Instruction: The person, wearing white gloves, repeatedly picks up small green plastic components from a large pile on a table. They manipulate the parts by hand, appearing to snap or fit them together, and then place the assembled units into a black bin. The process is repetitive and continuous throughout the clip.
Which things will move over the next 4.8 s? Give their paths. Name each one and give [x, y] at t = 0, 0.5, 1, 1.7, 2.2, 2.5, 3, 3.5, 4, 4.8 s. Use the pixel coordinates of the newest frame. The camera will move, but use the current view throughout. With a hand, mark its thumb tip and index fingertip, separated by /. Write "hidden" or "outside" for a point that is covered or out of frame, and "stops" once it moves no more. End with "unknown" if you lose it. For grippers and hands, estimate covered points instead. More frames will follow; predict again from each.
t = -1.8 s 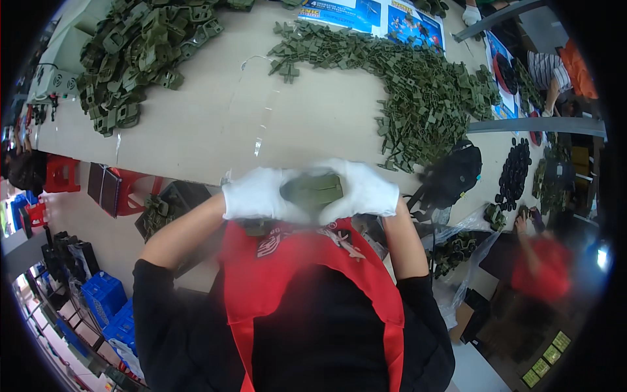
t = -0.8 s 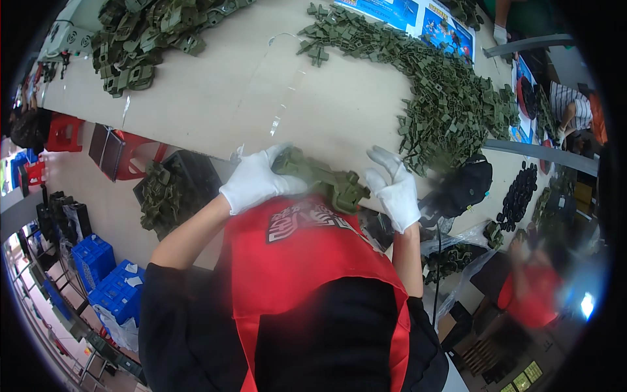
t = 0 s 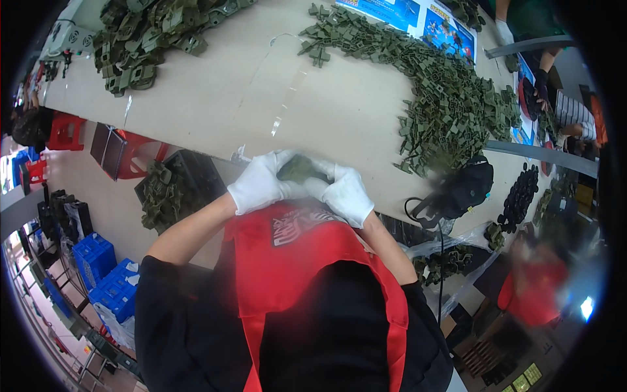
green plastic toy truck body: [300, 171] [326, 148] [504, 105] hidden hidden hidden hidden hidden hidden hidden
green plastic toy truck body: hidden hidden hidden outside [315, 110] [303, 113] [301, 137] [307, 117] [324, 131] [322, 140]
left hand: [309, 191]/[308, 155] [331, 158]/[327, 120] [198, 55]/[168, 73] [222, 16]/outside [310, 109]/[293, 67] [306, 148]/[287, 105] [285, 140]/[315, 120] [318, 114]/[320, 102] [335, 140]/[327, 103] [337, 153]/[326, 120]
right hand: [309, 184]/[306, 161] [320, 175]/[333, 146] [518, 118]/[510, 113] [406, 68]/[413, 59] [327, 107]/[328, 78] [335, 133]/[332, 111] [391, 102]/[397, 104] [407, 90]/[408, 88] [341, 123]/[354, 111] [345, 127]/[354, 125]

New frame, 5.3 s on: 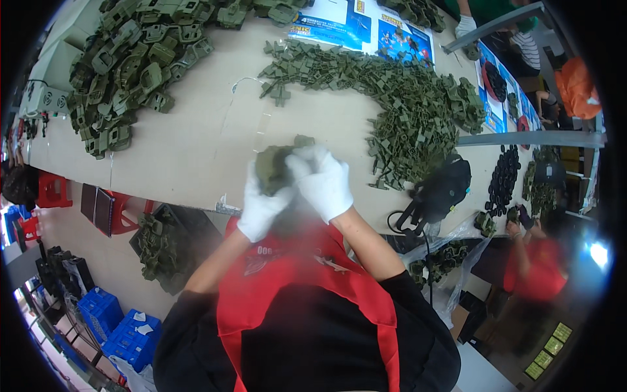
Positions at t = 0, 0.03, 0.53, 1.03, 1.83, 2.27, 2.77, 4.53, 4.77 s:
green plastic toy truck body: [277, 181] [272, 179] [253, 185] [265, 192] [267, 193] [261, 182] [279, 179] [309, 225] [306, 223]
narrow green plastic chassis: [308, 166] [308, 166] [308, 166] [308, 166] [308, 166] [307, 167] [288, 174] hidden hidden
left hand: [292, 185]/[277, 153] [286, 184]/[273, 152] [254, 182]/[265, 172] [278, 196]/[273, 183] [282, 211]/[281, 203] [260, 172]/[268, 165] [246, 180]/[274, 147] [316, 252]/[301, 212] [311, 250]/[303, 216]
right hand: [289, 158]/[293, 154] [282, 157]/[284, 153] [309, 103]/[311, 89] [307, 220]/[311, 211] [294, 219]/[299, 219] [301, 172]/[307, 163] [299, 170]/[304, 155] [315, 242]/[313, 209] [313, 232]/[311, 201]

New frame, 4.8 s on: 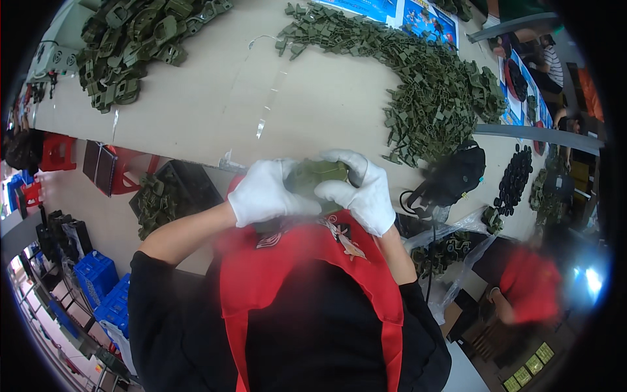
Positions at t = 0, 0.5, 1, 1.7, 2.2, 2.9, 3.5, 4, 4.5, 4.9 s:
green plastic toy truck body: [313, 181] [322, 172] [320, 180] [286, 173] [281, 186] [333, 122] [503, 99] [481, 81] stops
green plastic toy truck body: hidden hidden hidden hidden hidden hidden [170, 52] [165, 53] [293, 123] [292, 119]
narrow green plastic chassis: hidden hidden hidden hidden hidden hidden hidden hidden [298, 147] [314, 117]
left hand: [317, 210]/[310, 175] [328, 204]/[322, 149] [324, 207]/[323, 151] [291, 184]/[279, 146] [297, 205]/[289, 162] [327, 142]/[320, 104] [167, 38]/[159, 59] [176, 60]/[171, 58] [294, 148]/[285, 101] [269, 111]/[303, 110]
right hand: [320, 191]/[322, 158] [322, 187]/[331, 138] [327, 182]/[332, 146] [298, 181]/[307, 152] [298, 194]/[289, 172] [312, 163]/[318, 141] [516, 104]/[512, 99] [373, 73]/[374, 64] [301, 146]/[300, 128] [378, 100]/[382, 99]

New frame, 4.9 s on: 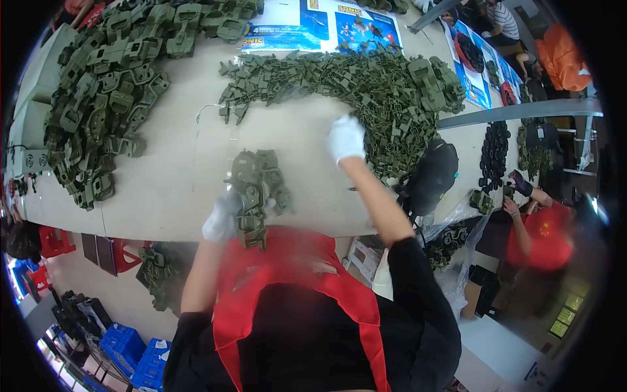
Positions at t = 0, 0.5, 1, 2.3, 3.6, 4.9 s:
green plastic toy truck body: [249, 196] [261, 200] [269, 203] [266, 200] [234, 203] [210, 200]
left hand: [225, 200]/[258, 179] [264, 179]/[264, 163] [279, 201]/[266, 173] [283, 205]/[264, 183] [249, 204]/[245, 193] [205, 195]/[213, 178]
right hand: [332, 133]/[336, 130] [329, 124]/[341, 121] [289, 195]/[288, 180] [274, 181]/[281, 180] [273, 223]/[272, 201] [272, 174]/[279, 162]

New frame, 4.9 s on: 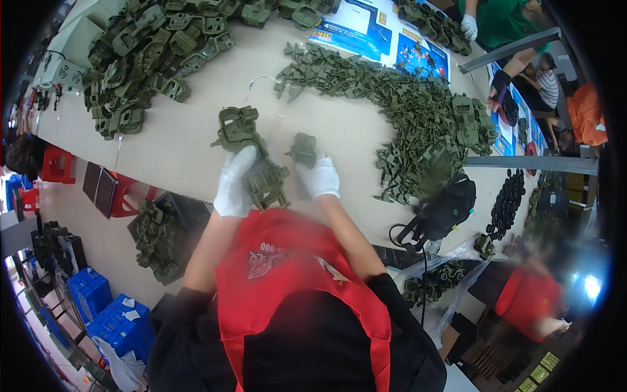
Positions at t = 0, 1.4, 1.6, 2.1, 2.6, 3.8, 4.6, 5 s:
green plastic toy truck body: [251, 157] [263, 160] [284, 160] [314, 219] [311, 216] [307, 204] [290, 222] [299, 201]
left hand: [250, 148]/[260, 138] [269, 158]/[275, 138] [290, 169]/[295, 164] [309, 246]/[305, 204] [314, 244]/[308, 215] [289, 219]/[281, 182] [298, 244]/[296, 208] [302, 217]/[299, 179]
right hand: [307, 159]/[316, 150] [297, 199]/[305, 166] [310, 179]/[314, 158] [323, 244]/[321, 203] [312, 226]/[315, 197] [350, 199]/[355, 186] [299, 232]/[297, 209] [293, 239]/[311, 207]

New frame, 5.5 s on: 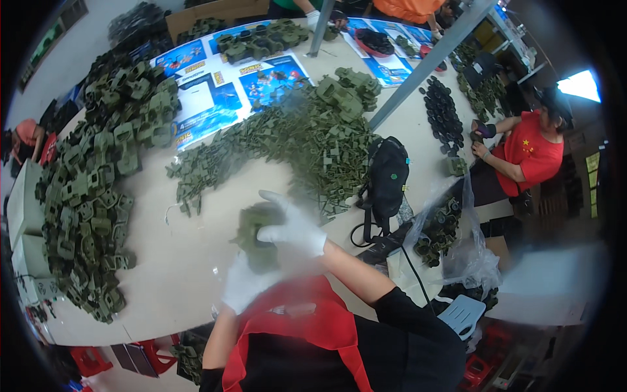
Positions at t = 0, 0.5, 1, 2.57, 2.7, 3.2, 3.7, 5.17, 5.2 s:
green plastic toy truck body: [259, 240] [256, 272] [300, 125] hidden hidden hidden hidden hidden hidden
green plastic toy truck body: hidden hidden hidden [239, 239] [242, 237] [244, 247] [226, 273] [245, 267] [245, 267]
left hand: [281, 273]/[263, 250] [265, 291]/[263, 276] [213, 217]/[207, 214] [209, 242]/[220, 234] [210, 235]/[214, 230] [259, 255]/[236, 235] [220, 297]/[224, 251] [264, 272]/[242, 251] [263, 272]/[242, 251]
right hand: [259, 236]/[254, 205] [255, 280]/[250, 253] [308, 119]/[303, 121] [246, 248]/[236, 223] [243, 249]/[235, 233] [260, 264]/[250, 220] [268, 233]/[272, 210] [254, 250]/[261, 244] [253, 250]/[260, 244]

